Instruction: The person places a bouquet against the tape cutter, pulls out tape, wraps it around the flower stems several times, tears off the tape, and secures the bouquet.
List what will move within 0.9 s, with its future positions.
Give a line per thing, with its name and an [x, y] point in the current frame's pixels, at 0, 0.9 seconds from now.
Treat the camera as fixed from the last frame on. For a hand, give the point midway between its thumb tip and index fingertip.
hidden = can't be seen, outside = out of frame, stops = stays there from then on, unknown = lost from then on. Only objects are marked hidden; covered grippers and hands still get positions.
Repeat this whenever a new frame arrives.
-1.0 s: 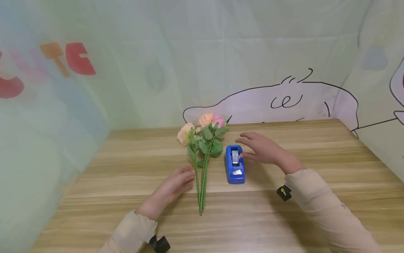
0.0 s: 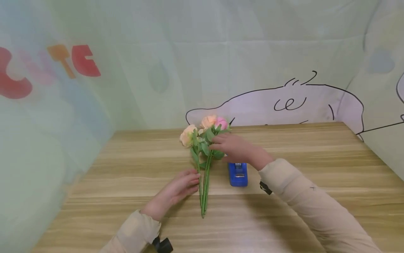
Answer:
right hand: [208, 154] [191, 161]

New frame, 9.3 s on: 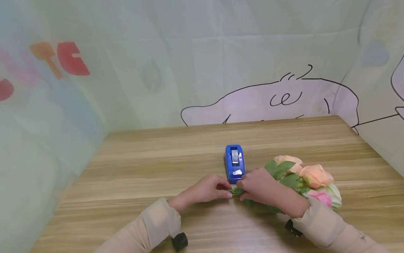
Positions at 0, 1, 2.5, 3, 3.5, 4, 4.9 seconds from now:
bouquet of artificial roses: [285, 185] [275, 189] stops
left hand: [225, 193] [215, 168] [223, 151] stops
right hand: [234, 194] [233, 186] [234, 160] [232, 165] [231, 165] [229, 165] [227, 166]

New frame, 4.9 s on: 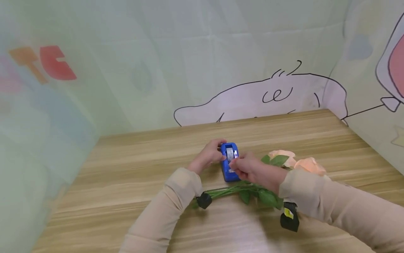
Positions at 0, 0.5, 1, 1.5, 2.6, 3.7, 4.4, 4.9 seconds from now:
bouquet of artificial roses: [268, 186] [268, 186] [268, 186] [268, 186] [281, 180] [284, 182] [293, 189] [294, 189]
strip of clear tape: hidden [233, 168] [235, 181] [239, 197] [242, 200] [240, 204] [240, 210] [239, 214]
left hand: [218, 149] [218, 149] [218, 149] [217, 148] [219, 193] [229, 198] [226, 209] [226, 211]
right hand: [223, 165] [225, 174] [226, 190] [229, 202] [232, 203] [231, 206] [232, 210] [238, 212]

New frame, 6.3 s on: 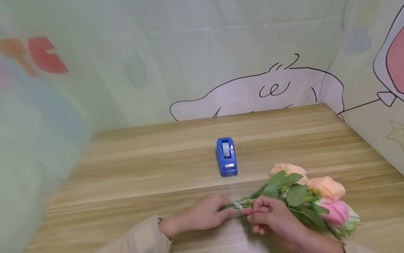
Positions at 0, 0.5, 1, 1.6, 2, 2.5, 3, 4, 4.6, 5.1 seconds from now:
bouquet of artificial roses: [290, 197] [290, 200] [293, 197] [293, 197] [294, 197] [295, 197] [295, 197] [296, 195] [297, 193] [298, 192]
left hand: [222, 213] [222, 213] [225, 211] [223, 210] [223, 209] [226, 210] [229, 204] [227, 203] [228, 202] [230, 200]
right hand: [242, 212] [239, 216] [233, 200] [237, 200] [236, 203] [236, 203] [237, 205] [236, 200] stops

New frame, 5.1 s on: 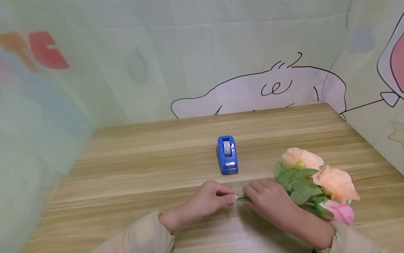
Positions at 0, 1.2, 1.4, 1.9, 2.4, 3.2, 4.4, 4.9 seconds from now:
bouquet of artificial roses: [299, 191] [298, 190] [298, 190] [298, 190] [298, 189] [296, 188] [294, 188] [294, 185]
right hand: [236, 196] [234, 194] [233, 193] [234, 194] [234, 192] [233, 192] [233, 188] [231, 189]

